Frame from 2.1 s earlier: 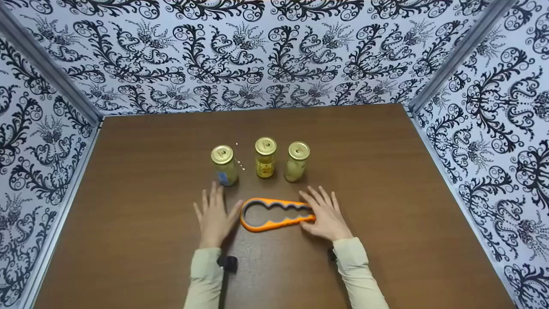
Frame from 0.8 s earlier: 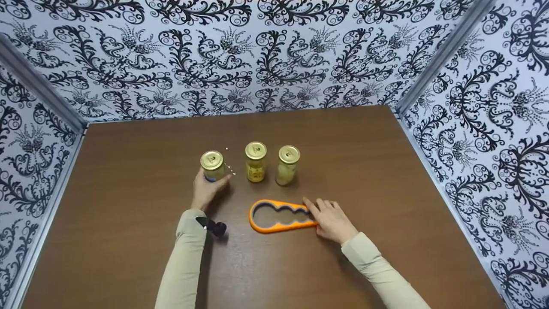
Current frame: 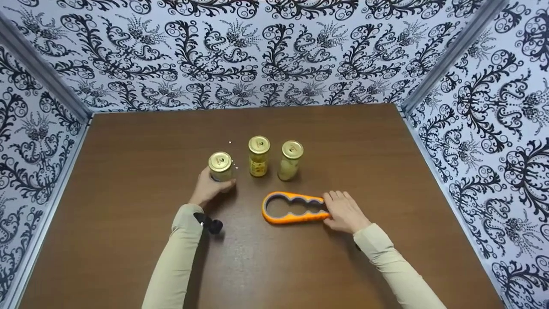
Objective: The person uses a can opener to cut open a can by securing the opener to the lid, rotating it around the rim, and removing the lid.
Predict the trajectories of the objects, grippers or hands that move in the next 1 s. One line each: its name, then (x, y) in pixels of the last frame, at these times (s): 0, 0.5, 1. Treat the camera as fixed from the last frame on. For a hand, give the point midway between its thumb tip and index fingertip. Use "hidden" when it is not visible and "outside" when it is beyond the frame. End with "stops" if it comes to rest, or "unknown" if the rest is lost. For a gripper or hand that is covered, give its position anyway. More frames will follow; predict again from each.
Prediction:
orange and gray jar opener: (298, 209) (301, 195) (298, 184)
glass jar with blue label: (222, 172) (226, 178) (237, 183)
gold jar lid: (220, 161) (225, 168) (236, 174)
left hand: (232, 176) (235, 183) (245, 188)
right hand: (327, 211) (330, 206) (332, 193)

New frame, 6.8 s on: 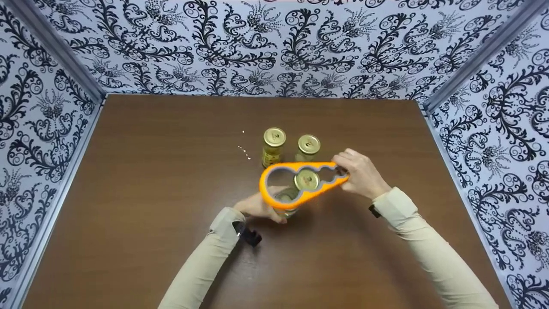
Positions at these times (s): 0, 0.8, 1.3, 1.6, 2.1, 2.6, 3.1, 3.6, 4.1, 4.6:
orange and gray jar opener: (306, 182) (332, 178) (332, 182) (329, 185) (329, 190) (331, 190) (330, 189) (327, 189) (324, 192) (319, 192)
glass jar with blue label: (293, 198) (263, 183) (252, 175) (246, 169) (237, 152) (234, 147) stops
gold jar lid: (307, 180) (332, 178) (331, 182) (328, 185) (329, 190) (330, 190) (330, 189) (327, 190) (323, 192) (318, 192)
left hand: (291, 208) (272, 190) (262, 185) (255, 180) (245, 163) (242, 155) (234, 147) (208, 156) (215, 170) (232, 180)
right hand: (342, 173) (366, 187) (365, 191) (363, 194) (362, 200) (362, 200) (363, 201) (359, 202) (355, 205) (350, 203)

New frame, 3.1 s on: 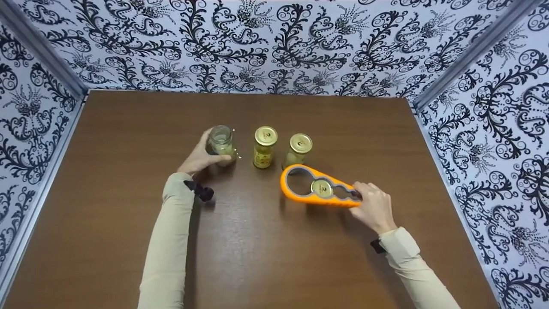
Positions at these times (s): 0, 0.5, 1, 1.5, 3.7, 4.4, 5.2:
orange and gray jar opener: (323, 188) (320, 188) (316, 191) (311, 191) (286, 193) (293, 193) (306, 188)
gold jar lid: (322, 188) (319, 189) (315, 192) (310, 191) (285, 193) (273, 193) (257, 194)
left hand: (225, 146) (197, 155) (205, 170) (223, 180) unknown
right hand: (355, 200) (351, 201) (347, 204) (342, 202) (312, 198) (320, 197) (332, 197)

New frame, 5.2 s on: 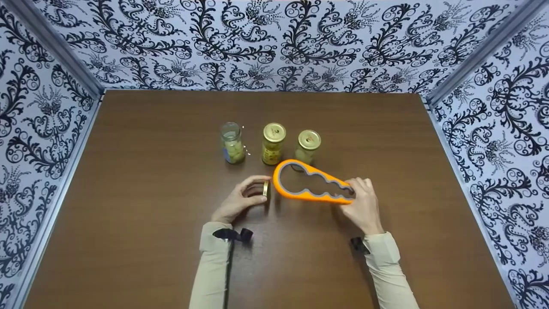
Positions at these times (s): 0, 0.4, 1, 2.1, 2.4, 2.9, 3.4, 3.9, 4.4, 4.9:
orange and gray jar opener: (315, 185) (319, 182) (330, 184) (340, 184) (342, 184) (345, 185) (348, 185) (350, 185) stops
gold jar lid: (266, 190) (253, 189) (238, 183) (234, 181) (235, 181) (235, 180) (232, 180) stops
left hand: (270, 192) (257, 191) (243, 186) (240, 184) (240, 183) (242, 178) (252, 174) (264, 165) (276, 153) (278, 154)
right hand: (341, 194) (346, 194) (358, 199) (365, 201) (367, 202) (370, 203) (373, 203) (375, 204) stops

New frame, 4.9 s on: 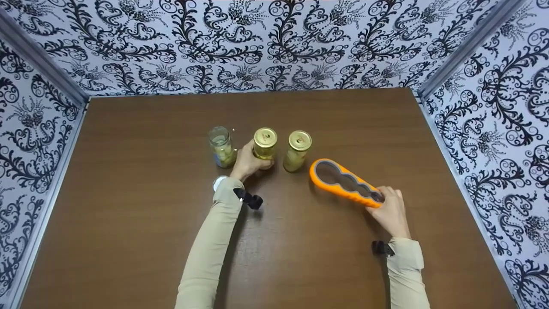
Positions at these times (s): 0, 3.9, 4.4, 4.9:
orange and gray jar opener: (347, 183) (296, 205) (295, 213) (309, 193)
glass jar with yellow label: (264, 151) hidden hidden (285, 213)
gold jar lid: (265, 137) (297, 204) (297, 210) (309, 192)
right hand: (373, 203) (334, 192) (332, 194) (345, 188)

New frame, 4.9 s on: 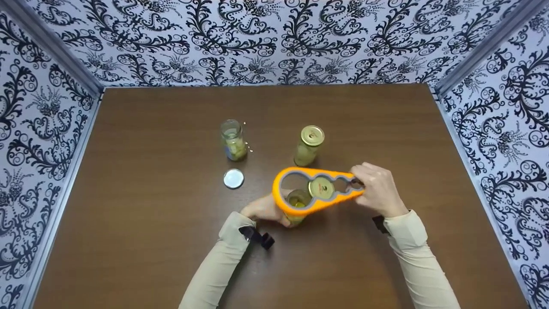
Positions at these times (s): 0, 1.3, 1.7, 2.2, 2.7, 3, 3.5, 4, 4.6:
orange and gray jar opener: (320, 189) (343, 178) (342, 180) (340, 181) (338, 182) stops
glass jar with yellow label: (295, 209) (274, 168) (272, 154) (270, 142) stops
gold jar lid: (321, 188) (344, 179) (343, 180) (341, 182) (339, 183) stops
left hand: (299, 216) (281, 176) (277, 162) (275, 150) (274, 148) (273, 143) (270, 151) (267, 165) (280, 186)
right hand: (357, 186) (373, 198) (372, 201) (374, 204) (370, 205) (370, 205) (367, 207) stops

